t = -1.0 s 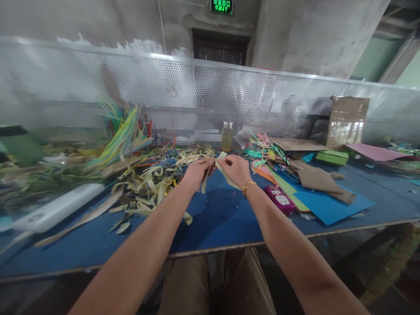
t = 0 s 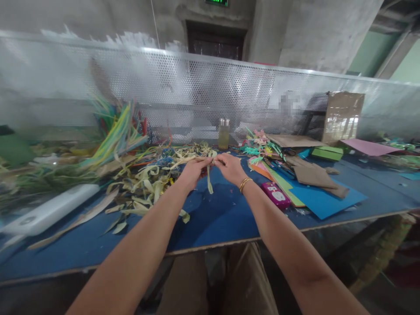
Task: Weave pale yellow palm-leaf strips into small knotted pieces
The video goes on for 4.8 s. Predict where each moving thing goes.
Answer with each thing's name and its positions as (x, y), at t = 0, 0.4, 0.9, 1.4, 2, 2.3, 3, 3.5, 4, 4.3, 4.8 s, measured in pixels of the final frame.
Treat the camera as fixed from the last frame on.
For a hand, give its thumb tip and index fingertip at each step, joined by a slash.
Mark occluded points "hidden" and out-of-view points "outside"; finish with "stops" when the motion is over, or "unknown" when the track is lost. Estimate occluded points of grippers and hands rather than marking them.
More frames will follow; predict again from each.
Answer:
left hand: (214, 160)/(212, 162) (213, 161)/(210, 160) (213, 162)/(209, 161) (216, 166)/(212, 165) (212, 160)/(208, 158) (213, 161)/(209, 158) (211, 160)/(210, 156) (207, 159)/(208, 157) (211, 159)/(209, 156) (207, 155)/(206, 160) (209, 157)/(209, 160)

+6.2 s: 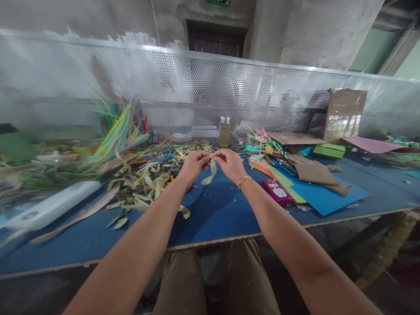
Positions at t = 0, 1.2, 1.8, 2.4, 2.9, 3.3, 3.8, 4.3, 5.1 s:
left hand: (214, 157)/(212, 159) (216, 162)/(212, 168) (212, 155)/(209, 156) (212, 156)/(208, 155) (211, 157)/(206, 157) (211, 157)/(206, 156) (214, 158)/(211, 159) (216, 157)/(214, 158) (212, 161)/(213, 165)

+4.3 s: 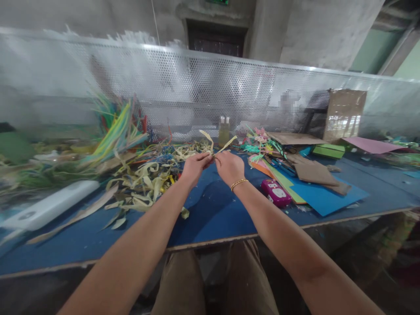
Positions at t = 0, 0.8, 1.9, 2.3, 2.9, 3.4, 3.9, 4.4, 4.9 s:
pale yellow woven palm-leaf strips: (213, 154) (212, 157) (212, 160) (210, 159) (210, 157) (206, 156) (206, 158) (207, 162) (209, 163)
left hand: (215, 157)/(214, 157) (212, 160)/(212, 164) (214, 158)/(213, 158) (211, 156)/(207, 159) (204, 152)/(202, 153) (208, 153)/(204, 155) (206, 156)/(207, 154) (206, 161)/(208, 161) (212, 165)/(209, 168)
right hand: (217, 159)/(216, 161) (215, 158)/(215, 161) (214, 160)/(214, 164) (220, 155)/(215, 156) (211, 159)/(209, 161) (209, 158)/(214, 168) (212, 161)/(209, 163) (209, 163)/(204, 160) (210, 161)/(212, 162)

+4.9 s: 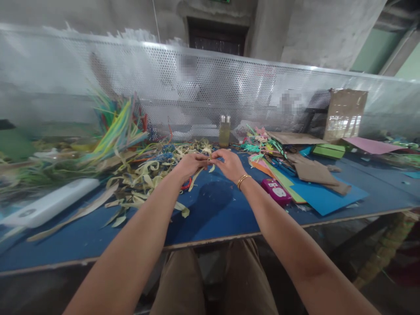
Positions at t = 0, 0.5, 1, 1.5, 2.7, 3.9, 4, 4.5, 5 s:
pale yellow woven palm-leaf strips: (209, 162) (212, 160) (211, 159) (215, 154) (207, 155) (210, 163) stops
left hand: (213, 164)/(209, 167) (212, 166)/(208, 157) (213, 164)/(209, 158) (215, 156)/(214, 154) (205, 153)/(202, 153) (210, 166)/(208, 166) stops
right hand: (211, 160)/(212, 162) (211, 160)/(216, 162) (212, 160)/(215, 163) (215, 152)/(220, 156) (213, 157)/(214, 158) (220, 152)/(218, 148) (221, 150)/(219, 149) (224, 143)/(219, 150) unknown

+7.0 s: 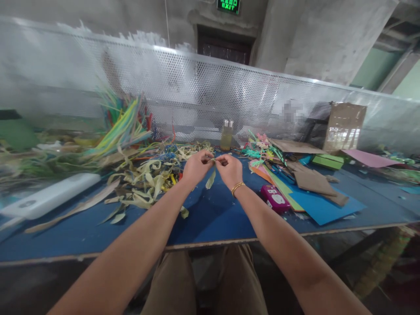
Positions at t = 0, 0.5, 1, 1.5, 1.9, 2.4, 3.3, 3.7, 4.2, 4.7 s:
right hand: (217, 162)/(216, 162) (217, 162)/(217, 163) (217, 161)/(217, 162) (217, 160)/(220, 160) (218, 158)/(217, 159) (217, 159)/(220, 164) (235, 151)/(234, 155) (220, 157)/(220, 159) (216, 159)/(215, 161) (217, 161)/(219, 158)

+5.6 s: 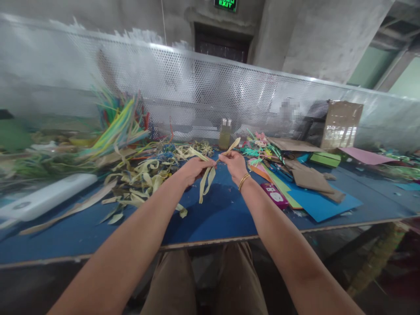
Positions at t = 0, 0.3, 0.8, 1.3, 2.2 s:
pale yellow woven palm-leaf strips: (215, 164) (215, 162) (216, 170) (218, 169) (209, 156)
left hand: (218, 164)/(215, 165) (216, 160)/(214, 162) (220, 169)/(220, 170) (220, 168)/(220, 171) (211, 156)/(210, 155)
right hand: (219, 156)/(222, 157) (221, 155)/(229, 152) (211, 161)/(213, 167) (216, 154)/(215, 158) (210, 160)/(217, 168)

